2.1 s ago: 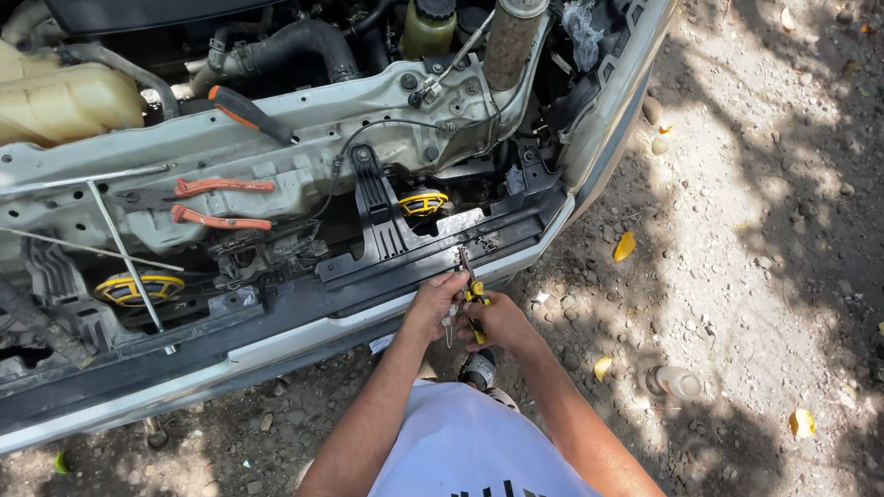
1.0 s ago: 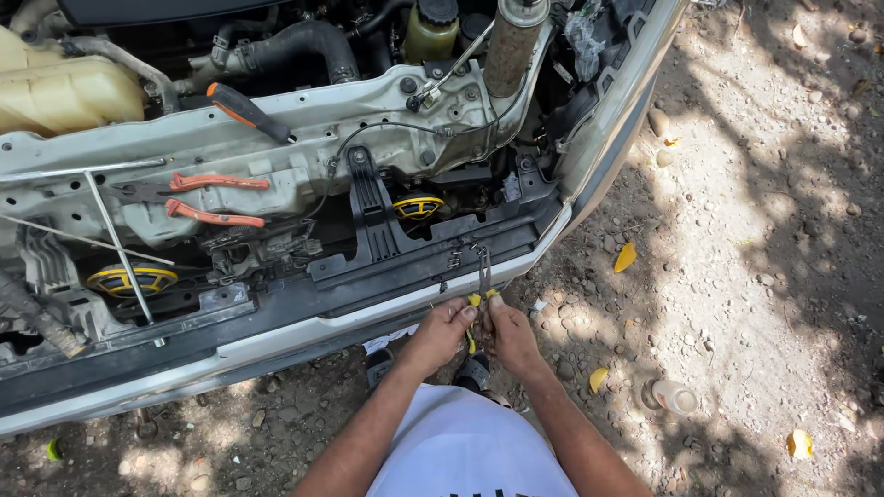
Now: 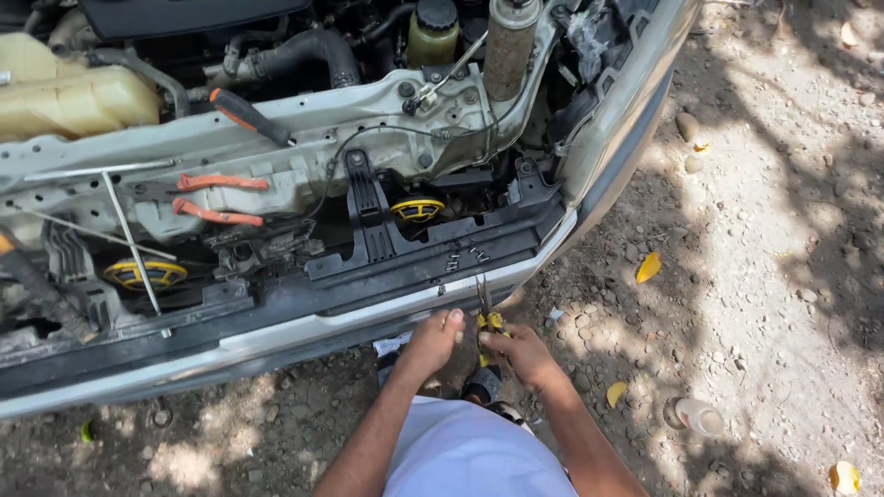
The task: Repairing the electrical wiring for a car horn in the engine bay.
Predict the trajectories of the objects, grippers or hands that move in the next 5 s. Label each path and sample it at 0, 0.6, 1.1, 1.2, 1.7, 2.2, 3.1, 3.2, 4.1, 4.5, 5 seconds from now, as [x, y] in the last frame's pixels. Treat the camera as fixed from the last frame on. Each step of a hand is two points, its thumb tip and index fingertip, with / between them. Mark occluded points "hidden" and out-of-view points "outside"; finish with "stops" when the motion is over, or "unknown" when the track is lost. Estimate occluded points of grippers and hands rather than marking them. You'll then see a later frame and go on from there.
yellow-handled needle-nose pliers: [488, 320] [469, 302] [466, 293] [464, 293] [461, 293] [461, 295] [461, 296] [460, 296] [467, 333] [489, 312] [480, 321]
short thin metal wire: hidden [431, 336] [436, 329] [438, 329] [436, 328] [439, 326] [436, 328] [437, 328] [430, 344] [428, 341] [416, 323]
left hand: [456, 310]/[459, 323] [441, 284]/[456, 295] [447, 276]/[454, 287] [448, 276]/[456, 286] [448, 276]/[453, 290] [451, 275]/[459, 284] [452, 278]/[460, 286] [451, 278]/[460, 285] [451, 314]/[455, 318] [443, 323]/[460, 325] [416, 321]/[432, 301]
right hand: [484, 336]/[477, 337] [462, 318]/[460, 320] [457, 311]/[455, 313] [456, 313]/[456, 312] [453, 309]/[448, 308] [452, 309]/[452, 310] [449, 307]/[447, 309] [451, 307]/[452, 305] [472, 360]/[459, 355] [497, 325]/[480, 331] [478, 340]/[481, 322]

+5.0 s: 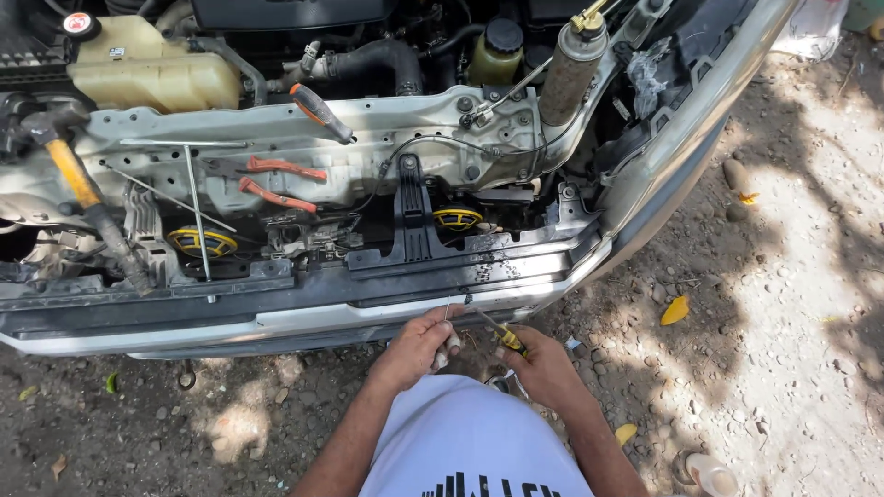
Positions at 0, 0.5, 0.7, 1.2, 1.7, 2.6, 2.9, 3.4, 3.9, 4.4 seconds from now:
yellow-handled needle-nose pliers: [507, 337] [501, 345] [502, 350] [491, 360] [491, 358] [509, 345] [512, 344] [508, 348] [498, 341] [456, 318]
short thin metal wire: [445, 329] [454, 333] [446, 337] [451, 349] [452, 350] [474, 334] [480, 336] [478, 337] [461, 340] [402, 335]
left hand: [446, 326]/[463, 310] [453, 336]/[473, 330] [455, 346]/[472, 348] [450, 355]/[467, 355] [451, 358]/[465, 344] [466, 344]/[482, 339] [479, 349]/[486, 322] [471, 354]/[477, 325] [447, 371]/[458, 343] [395, 363]/[402, 333]
right hand: [502, 355]/[507, 338] [491, 363]/[498, 349] [493, 368]/[505, 369] [479, 381]/[490, 379] [480, 373]/[486, 371] [499, 362]/[501, 364] [505, 368]/[511, 361] [497, 364]/[504, 368] [487, 359]/[491, 361] [440, 339]/[455, 337]

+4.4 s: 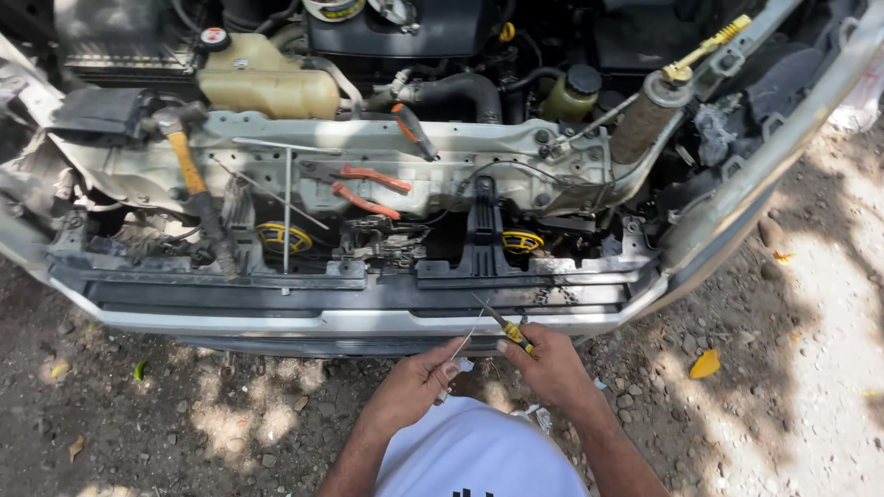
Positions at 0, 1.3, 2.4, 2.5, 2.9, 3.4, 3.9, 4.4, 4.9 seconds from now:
yellow-handled needle-nose pliers: [512, 331] [350, 150] [360, 157] [360, 157] [360, 157] [360, 157] hidden hidden hidden
short thin metal wire: [466, 340] hidden [198, 363] [236, 360] [338, 353] [511, 384] [523, 371] stops
hammer with yellow and black handle: [199, 193] [199, 193] [181, 184] [203, 169] [319, 339] [570, 485] [555, 412] [552, 392] [552, 391]
left hand: [459, 365]/[464, 338] [275, 391]/[290, 382] [181, 386]/[200, 375] unknown
right hand: [502, 348]/[513, 349] [347, 165]/[353, 152] [196, 213]/[211, 197] [213, 201]/[233, 185] [333, 375]/[341, 363] outside [545, 423]/[551, 421] [545, 397]/[550, 396] [549, 396]/[551, 396]

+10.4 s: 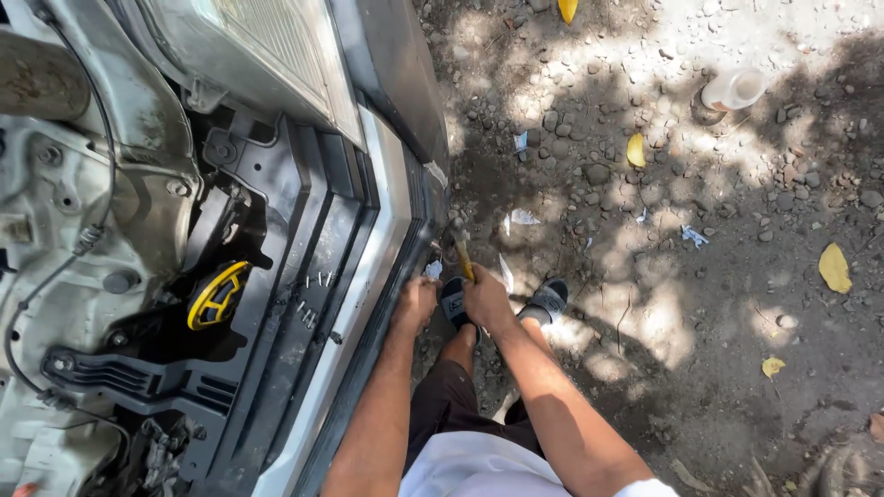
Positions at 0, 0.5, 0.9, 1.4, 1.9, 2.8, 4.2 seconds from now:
short thin metal wire: [428, 266] [430, 262] [433, 262] [433, 256] [437, 254] [435, 254] [441, 249]
left hand: [434, 299]/[436, 289] [433, 278]/[442, 278] [432, 275]/[442, 273] [435, 271]/[443, 271] [435, 268]/[441, 270] [438, 266]/[444, 266] [442, 271]/[444, 263]

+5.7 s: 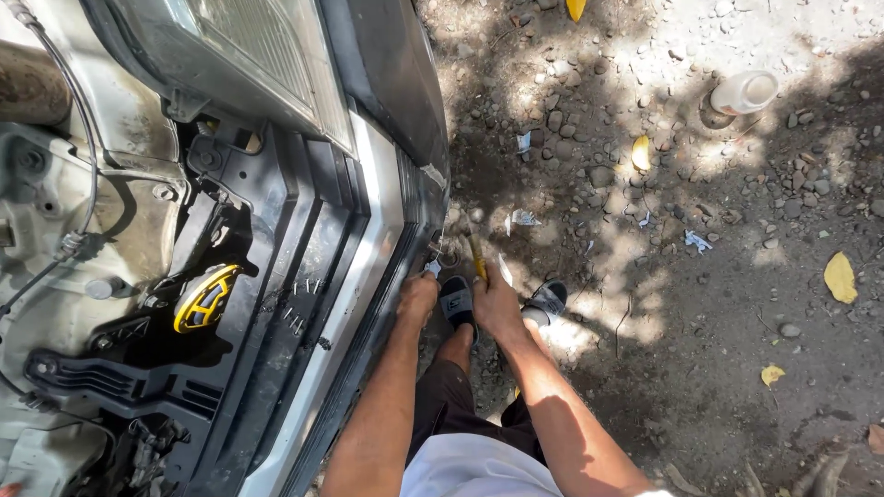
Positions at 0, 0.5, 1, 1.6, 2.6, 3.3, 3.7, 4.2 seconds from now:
hammer with yellow and black handle: [478, 258] [465, 271] [469, 269] [468, 272] [462, 276] [466, 267] [459, 267] [458, 268]
left hand: [428, 274]/[437, 288] [430, 273]/[440, 285] [432, 271]/[434, 279] [438, 275]/[433, 277] [436, 288]/[430, 286] [430, 282]/[428, 286] [433, 289]/[425, 287] [436, 293]/[425, 289]
right hand: [480, 279]/[485, 261] [469, 286]/[474, 265] [471, 286]/[476, 265] [469, 285]/[473, 266] stops

